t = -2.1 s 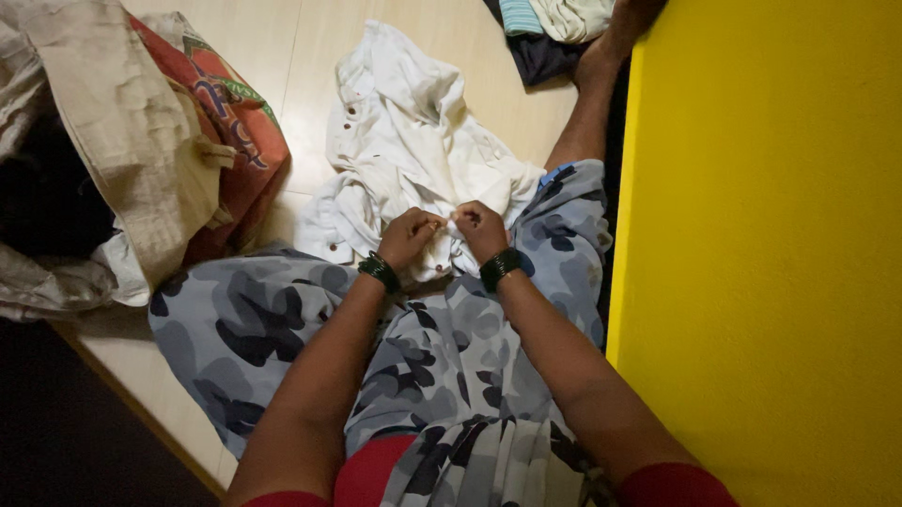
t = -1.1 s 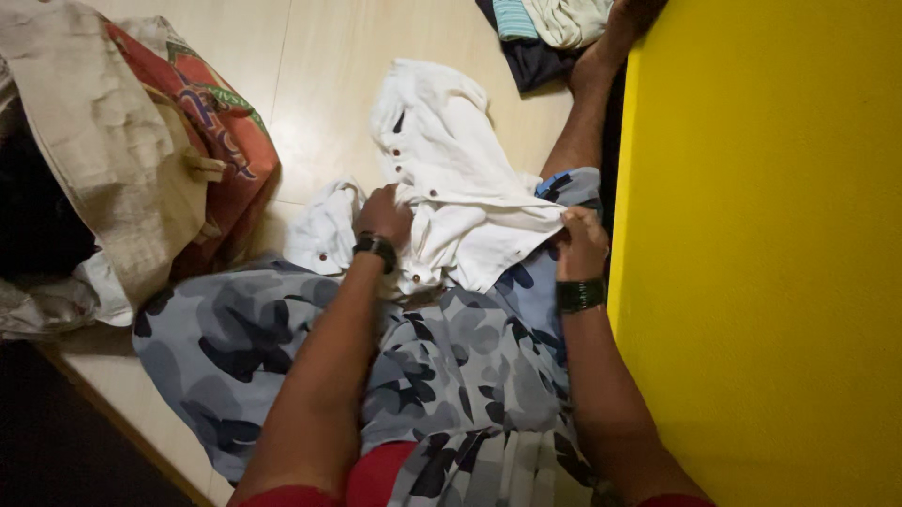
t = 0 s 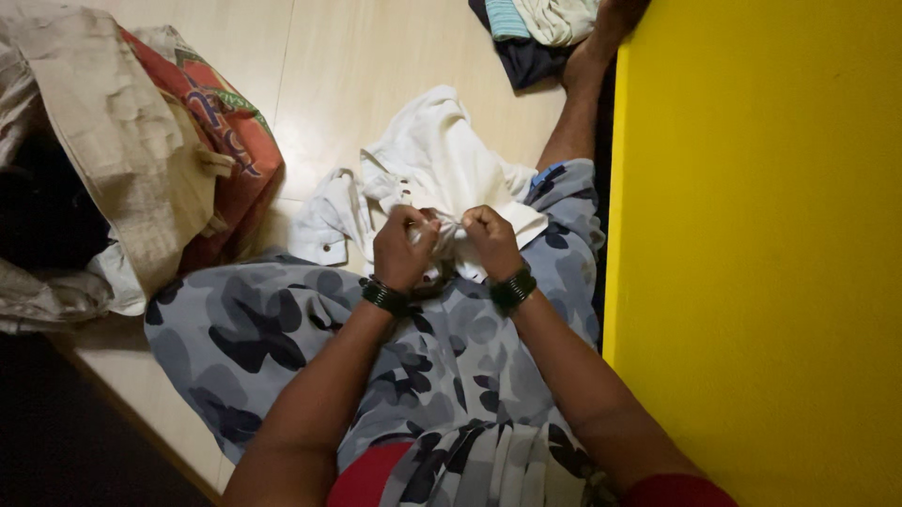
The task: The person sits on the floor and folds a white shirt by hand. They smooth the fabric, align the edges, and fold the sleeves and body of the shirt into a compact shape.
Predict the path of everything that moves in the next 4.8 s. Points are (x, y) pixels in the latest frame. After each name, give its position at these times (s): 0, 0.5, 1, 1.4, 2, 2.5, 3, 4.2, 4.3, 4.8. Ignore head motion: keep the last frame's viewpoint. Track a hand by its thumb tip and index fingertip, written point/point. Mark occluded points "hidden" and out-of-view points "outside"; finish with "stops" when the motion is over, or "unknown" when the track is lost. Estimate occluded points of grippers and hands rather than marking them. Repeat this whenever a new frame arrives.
white button-up shirt: (434, 186) (430, 185) (430, 185) (427, 187) (426, 190) (430, 192) (430, 190) (426, 192) (426, 193) (425, 201)
left hand: (434, 223)/(420, 218) (439, 231)/(438, 222) (427, 225)/(429, 232) (433, 234)/(431, 246) (410, 256)/(404, 247) (420, 224)/(412, 208) (423, 231)/(420, 214) (437, 237)/(443, 232) (434, 240)/(442, 238) (419, 250)/(418, 233)
right hand: (465, 220)/(462, 223) (451, 229)/(452, 232) (441, 241)/(444, 227) (449, 237)/(445, 235) (505, 212)/(501, 208) (492, 237)/(488, 232) (436, 238)/(446, 225) (461, 230)/(460, 230) (463, 222)/(460, 225) (466, 225)/(459, 224)

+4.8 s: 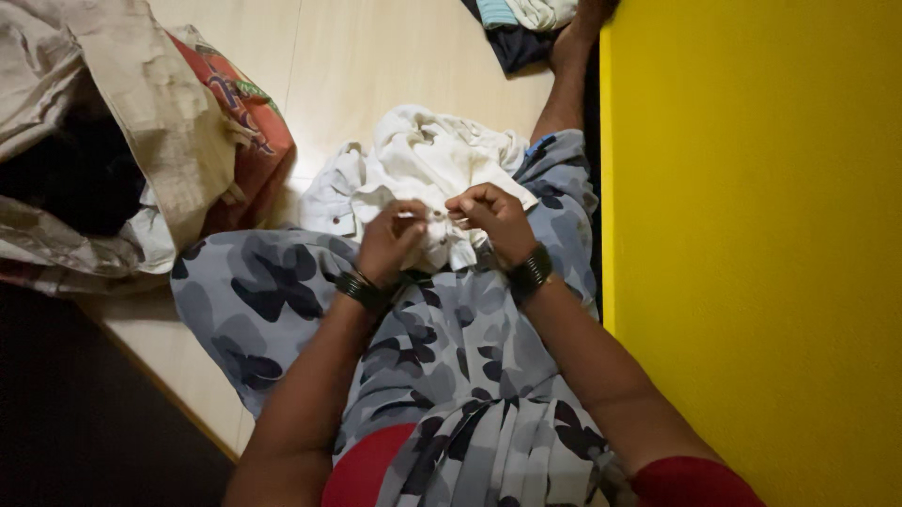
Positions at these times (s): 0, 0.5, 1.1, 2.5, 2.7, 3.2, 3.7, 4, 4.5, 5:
white button-up shirt: (427, 179) (422, 172) (424, 177) (435, 183) (454, 188) (429, 191) (440, 209) (498, 186) (575, 190) (606, 211)
left hand: (422, 227)/(421, 211) (422, 227)/(421, 213) (456, 229)/(444, 215) (389, 207)/(389, 199) (308, 186)/(311, 177) (318, 206)/(332, 203) (419, 267)/(413, 212) (436, 283)/(424, 208) (398, 236)/(390, 202) (456, 269)/(453, 206)
right hand: (467, 200)/(460, 200) (447, 211)/(448, 203) (451, 210)/(458, 208) (527, 182)/(524, 188) (622, 167)/(618, 166) (494, 191)/(520, 145) (485, 184)/(492, 173) (621, 148)/(629, 124) (813, 187)/(792, 134) (849, 229)/(844, 174)

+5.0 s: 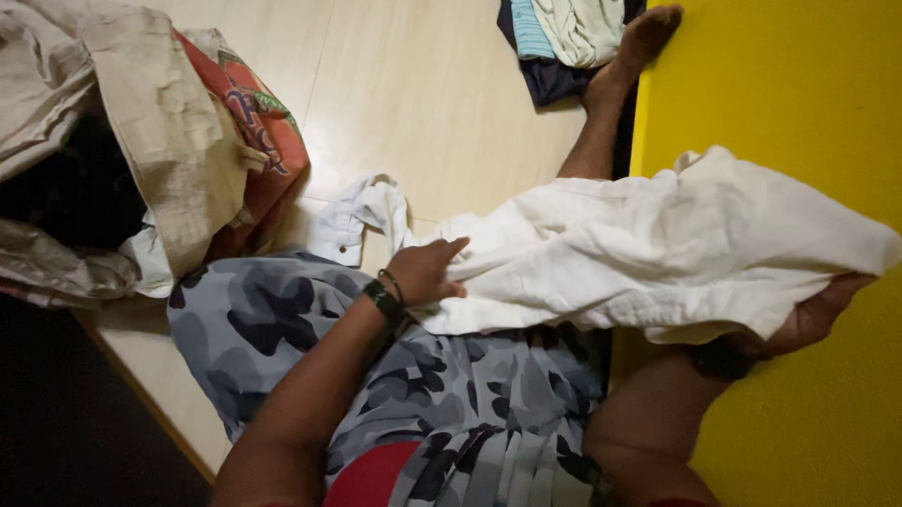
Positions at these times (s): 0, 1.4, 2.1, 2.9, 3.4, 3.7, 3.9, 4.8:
white button-up shirt: (620, 253) (499, 195) (460, 115) (434, 100) (431, 107) stops
left hand: (465, 297)/(466, 233) (229, 299)/(234, 248) outside (385, 195)/(375, 177) (409, 222)/(400, 205) (390, 221)/(389, 211) (381, 205)/(383, 191) (418, 233)/(420, 229)
right hand: (867, 294)/(863, 238) (886, 236)/(867, 202) (638, 18)/(623, 3) (450, 247)/(446, 217) (469, 224)/(490, 183) (475, 225)/(487, 219) (479, 224)/(490, 229) (453, 222)/(454, 197)

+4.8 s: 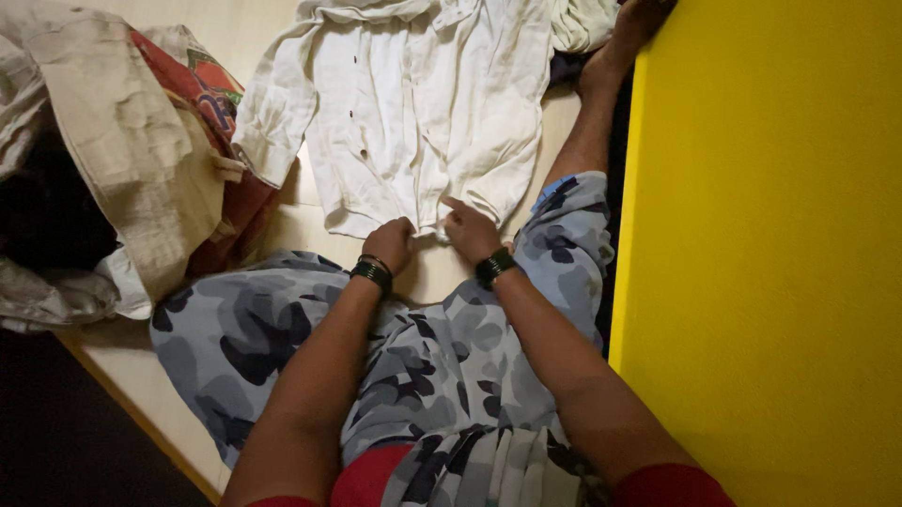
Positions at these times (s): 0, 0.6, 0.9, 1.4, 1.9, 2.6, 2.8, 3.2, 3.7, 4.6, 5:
left hand: (410, 237)/(411, 232) (417, 243)/(407, 245) (426, 237)/(424, 222) (431, 236)/(432, 226) (427, 233)/(410, 213) (419, 232)/(411, 231) (429, 241)/(422, 234) (443, 252)/(439, 244) (400, 233)/(382, 212) (407, 250)/(401, 233) (428, 242)/(424, 231)
right hand: (445, 226)/(446, 199) (468, 213)/(481, 193) (455, 227)/(460, 202) (465, 231)/(474, 206) (468, 231)/(483, 221) (475, 225)/(487, 227) (473, 215)/(479, 216) (434, 212)/(449, 194) (476, 194)/(474, 192) (478, 192)/(474, 190) (484, 189)/(480, 187)

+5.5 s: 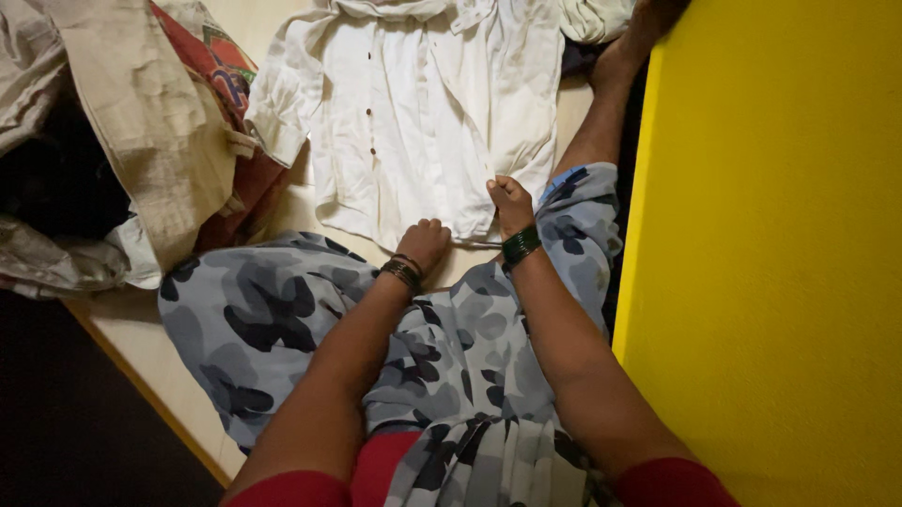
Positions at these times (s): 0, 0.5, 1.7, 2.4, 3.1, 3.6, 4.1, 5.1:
white button-up shirt: (427, 115) (429, 130) (437, 133) (446, 133) stops
left hand: (440, 247)/(439, 241) (427, 223)/(427, 224) (401, 195)/(393, 197) (439, 209)/(438, 202) (441, 204)/(438, 200) (440, 206)/(438, 206) (439, 205)/(438, 206) (445, 239)/(442, 238)
right hand: (490, 184)/(489, 180) (486, 190)/(484, 186) (477, 196)/(474, 191) (459, 206)/(457, 201) (454, 210)/(451, 205) (451, 212)/(451, 208) (447, 213)/(452, 207) (464, 207)/(462, 208)

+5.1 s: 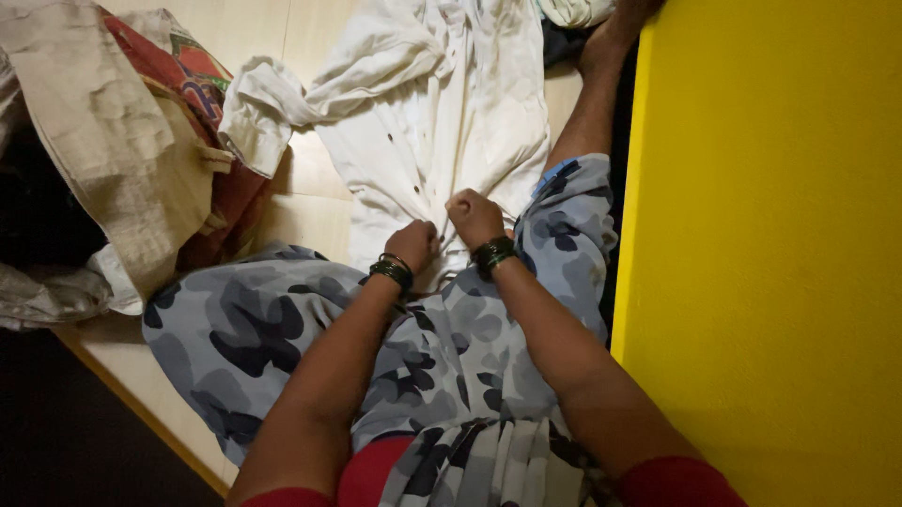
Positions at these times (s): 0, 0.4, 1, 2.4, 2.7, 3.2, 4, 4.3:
white button-up shirt: (434, 134) (435, 139) (432, 141) (432, 139) (432, 139) (435, 145) stops
left hand: (435, 240)/(431, 239) (436, 230)/(431, 230) (421, 209)/(414, 209) (432, 200)/(425, 209) (427, 202)/(426, 211) (444, 251)/(440, 243) (367, 104)/(334, 82) (416, 206)/(410, 205)
right hand: (451, 206)/(449, 208) (447, 213)/(452, 203) (448, 205)/(448, 204) (437, 207)/(442, 206) (436, 212)/(440, 211) (440, 195)/(440, 190) (453, 210)/(457, 197) (455, 202)/(456, 199)

